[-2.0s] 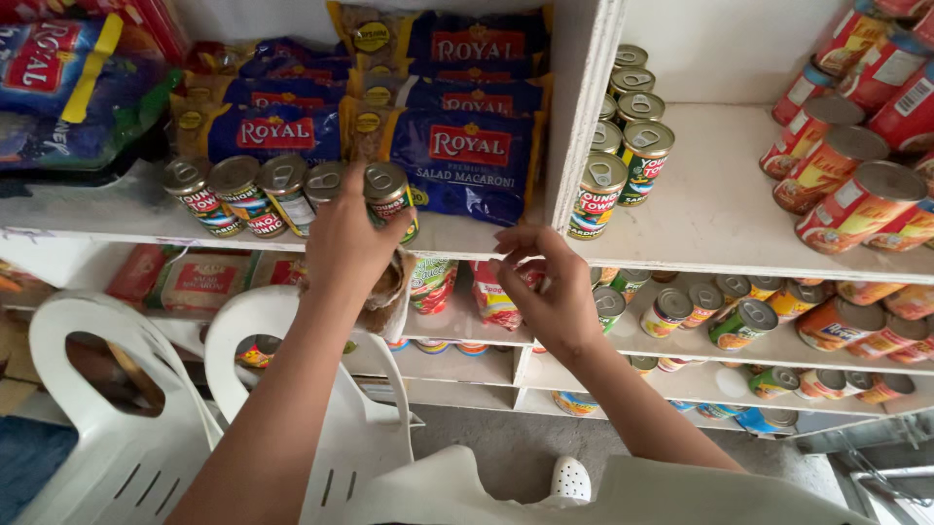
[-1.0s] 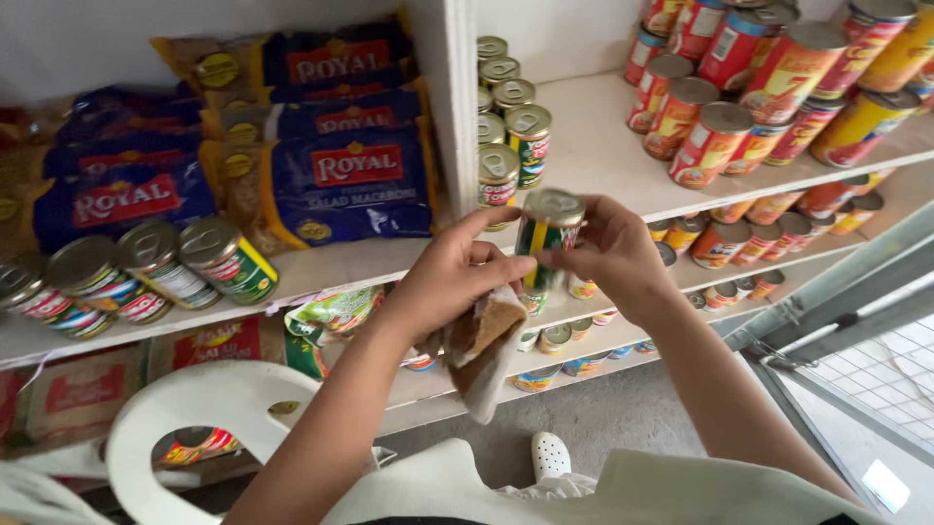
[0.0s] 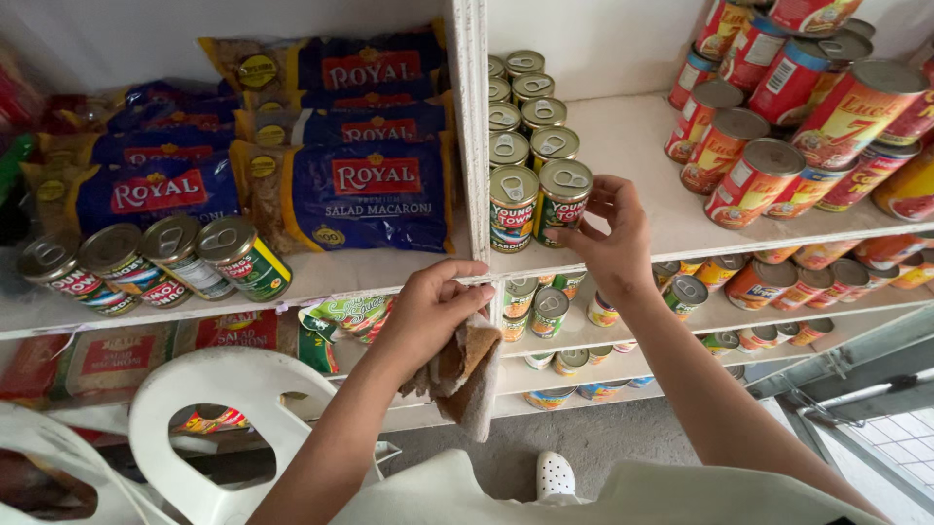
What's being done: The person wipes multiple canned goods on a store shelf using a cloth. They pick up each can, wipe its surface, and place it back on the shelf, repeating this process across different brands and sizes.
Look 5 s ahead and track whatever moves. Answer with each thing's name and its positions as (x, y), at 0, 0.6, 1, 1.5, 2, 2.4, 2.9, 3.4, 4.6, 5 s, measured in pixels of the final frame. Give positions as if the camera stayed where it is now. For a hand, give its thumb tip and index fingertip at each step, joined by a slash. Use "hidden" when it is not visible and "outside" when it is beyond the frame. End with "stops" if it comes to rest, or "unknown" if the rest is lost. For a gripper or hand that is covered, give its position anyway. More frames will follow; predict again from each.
small green Young's Town sardine can: (562, 201) (585, 201) stops
small green Young's Town sardine can: (244, 258) (244, 258) (244, 258) (228, 260) (354, 253) (561, 229) (640, 131) (555, 86) (530, 102) (502, 85)
small green Young's Town sardine can: (188, 258) (188, 258) (188, 258) (177, 258) (264, 265) (462, 272) (598, 210) (567, 156) (542, 169) (549, 170)
brown and white cloth: (464, 372) (357, 347) (207, 365) (182, 359) (262, 364) (443, 372) (606, 323) (631, 265) (620, 271) (624, 278)
left hand: (488, 294)/(487, 276) (320, 285)/(302, 271) (173, 286)/(106, 243) (189, 282)/(131, 229) (284, 290)/(214, 230) (449, 249)/(469, 254) (616, 216)/(601, 201) (631, 160)/(558, 145) (604, 193)/(532, 170) (607, 196)/(537, 168)
right hand: (550, 235)/(585, 187) (456, 265)/(484, 234) (262, 298)/(280, 242) (217, 301)/(244, 242) (338, 308)/(354, 245) (558, 261)/(558, 207) (642, 167)/(645, 124) (560, 127)/(578, 80) (580, 149)/(550, 98) (537, 132)/(526, 89)

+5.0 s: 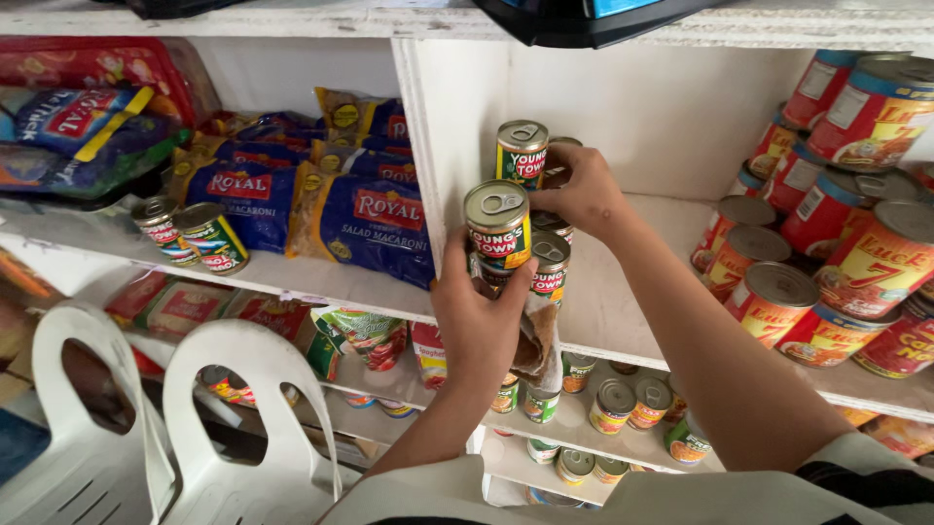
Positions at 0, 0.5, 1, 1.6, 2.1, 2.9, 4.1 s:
small green Young's Town sardine can: (499, 227) (495, 234) (498, 215) (507, 200) stops
brown and white cloth: (537, 344) (536, 350) (545, 334) (544, 338) (508, 379) (475, 400) (195, 331)
left hand: (535, 261)/(481, 222) (531, 266)/(472, 229) (531, 250)/(473, 214) (522, 260)/(478, 218) (486, 306)/(465, 274) (452, 323)/(439, 293) (174, 272)/(132, 249)
right hand: (524, 199)/(527, 162) (516, 196)/(527, 161) (516, 196)/(526, 162) (508, 242)/(506, 197) (497, 243)/(500, 203) (505, 198)/(501, 163) (193, 282)/(214, 242)

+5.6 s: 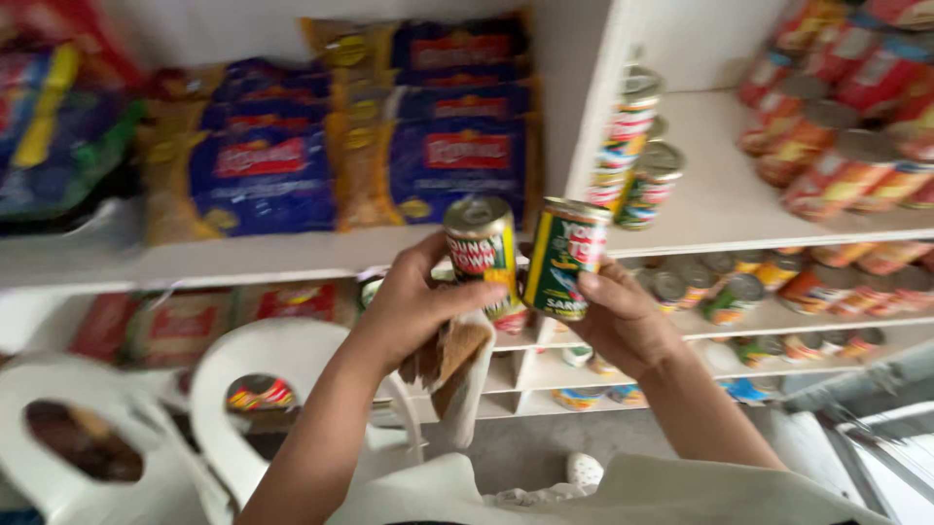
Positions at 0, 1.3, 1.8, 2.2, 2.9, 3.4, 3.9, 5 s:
small green Young's Town sardine can: (566, 260) (655, 92) (661, 90) (664, 71) stops
small green Young's Town sardine can: (482, 254) (691, 204) (690, 210) (709, 177) (688, 123) (674, 125) (670, 123) (677, 128)
brown and white cloth: (454, 367) (734, 308) (736, 311) (753, 290) (729, 309) (717, 309) (723, 311) outside
left hand: (497, 293)/(494, 245) (754, 229)/(705, 193) (754, 234)/(705, 197) (770, 213)/(737, 160) (720, 231)/(672, 191) (703, 232)/(662, 198) (711, 233)/(677, 206) outside
right hand: (589, 278)/(551, 247) (674, 122)/(667, 71) (680, 125)/(673, 76) (761, 206)/(739, 152) (716, 146)/(720, 89) (698, 144)/(711, 95) (690, 161)/(706, 102) outside

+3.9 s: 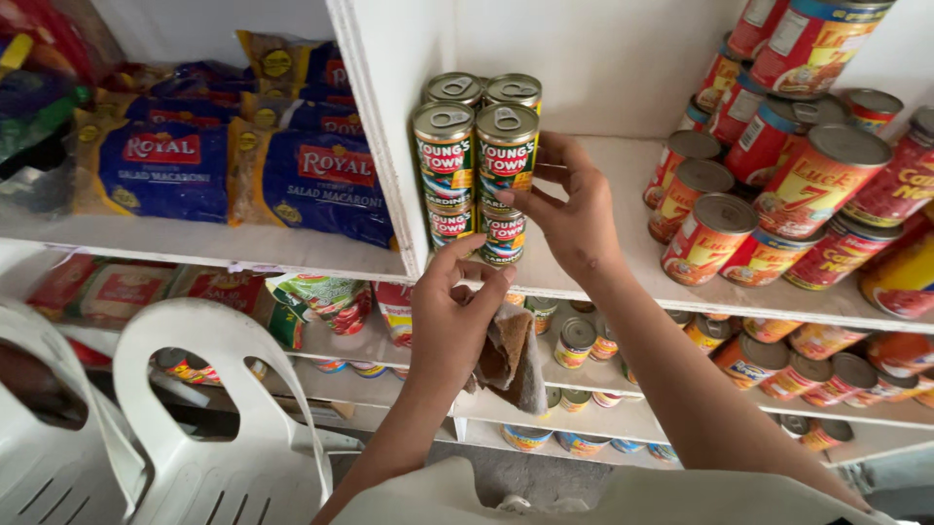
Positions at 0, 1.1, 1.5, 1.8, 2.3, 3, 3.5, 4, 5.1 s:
brown and white cloth: (511, 360) outside outside outside outside (470, 444) (481, 440) (499, 446) outside
large green Young's Town sardine can: hidden outside outside outside outside (578, 245) (575, 238) (568, 225) (568, 225)
left hand: (510, 276)/(489, 242) outside outside outside outside (509, 364)/(489, 299) (523, 361)/(507, 300) (541, 365)/(537, 327) outside
right hand: (501, 197)/(526, 138) outside outside outside outside (544, 273)/(595, 215) (542, 267)/(598, 214) (589, 279)/(646, 233) outside

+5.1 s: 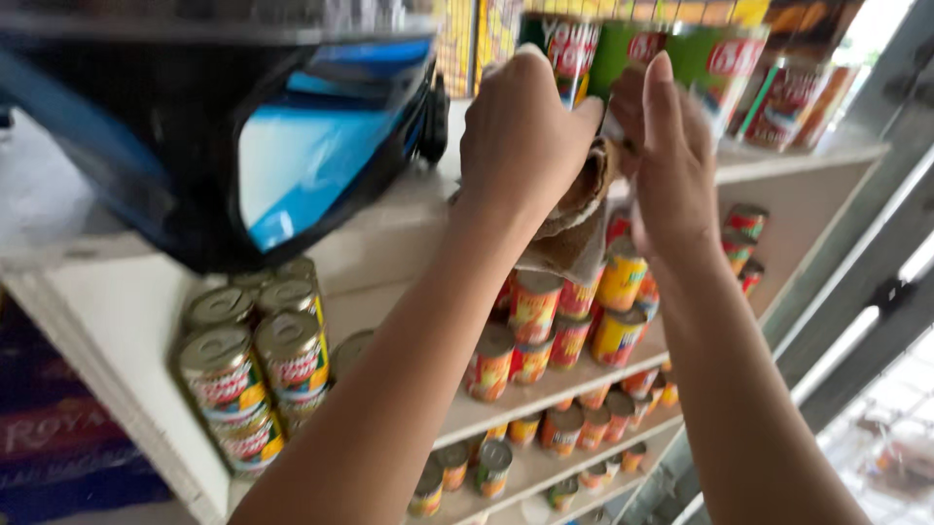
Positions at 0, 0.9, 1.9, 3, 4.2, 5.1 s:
brown and white cloth: (571, 219) (561, 207) outside outside (331, 522) outside
large green Young's Town sardine can: (558, 61) (581, 72) (493, 471) (402, 329) (349, 315) (346, 314)
left hand: (592, 103)/(548, 93) (614, 120)/(541, 87) outside/(451, 421) outside/(381, 488) (330, 424)/(308, 417) (325, 420)/(301, 378)
right hand: (665, 71)/(630, 91) (695, 93)/(645, 89) outside/(488, 409) (378, 367)/(388, 295) (335, 401)/(339, 333) (340, 401)/(347, 333)

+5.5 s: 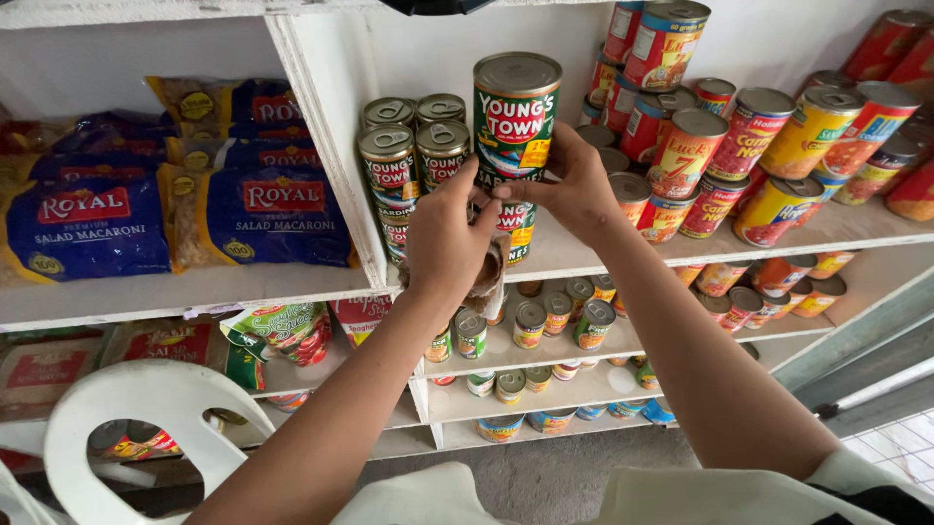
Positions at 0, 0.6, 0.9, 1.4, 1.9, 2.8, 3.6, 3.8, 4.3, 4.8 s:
brown and white cloth: (487, 280) (499, 302) (514, 334) (597, 292) (581, 303) (687, 311) (597, 326) (560, 337) (431, 390) (233, 348)
small orange Lucky 7 can: (628, 200) (628, 200) (628, 200) (628, 200) (634, 211) (709, 366) (653, 332) (627, 340) (474, 354) (237, 274)
left hand: (495, 202)/(477, 154) (507, 224)/(482, 170) (520, 259)/(506, 237) (581, 214)/(575, 230) (541, 264)/(555, 262) (675, 296)/(689, 264) (598, 292)/(611, 292) (571, 301)/(606, 313) (425, 379)/(427, 368) (245, 334)/(218, 289)
right hand: (500, 195)/(517, 137) (502, 201)/(520, 143) (530, 215)/(560, 167) (610, 236)/(656, 217) (606, 224)/(666, 211) (657, 369)/(716, 313) (623, 361)/(652, 302) (591, 374)/(631, 317) (456, 386)/(475, 328) (231, 308)/(254, 250)

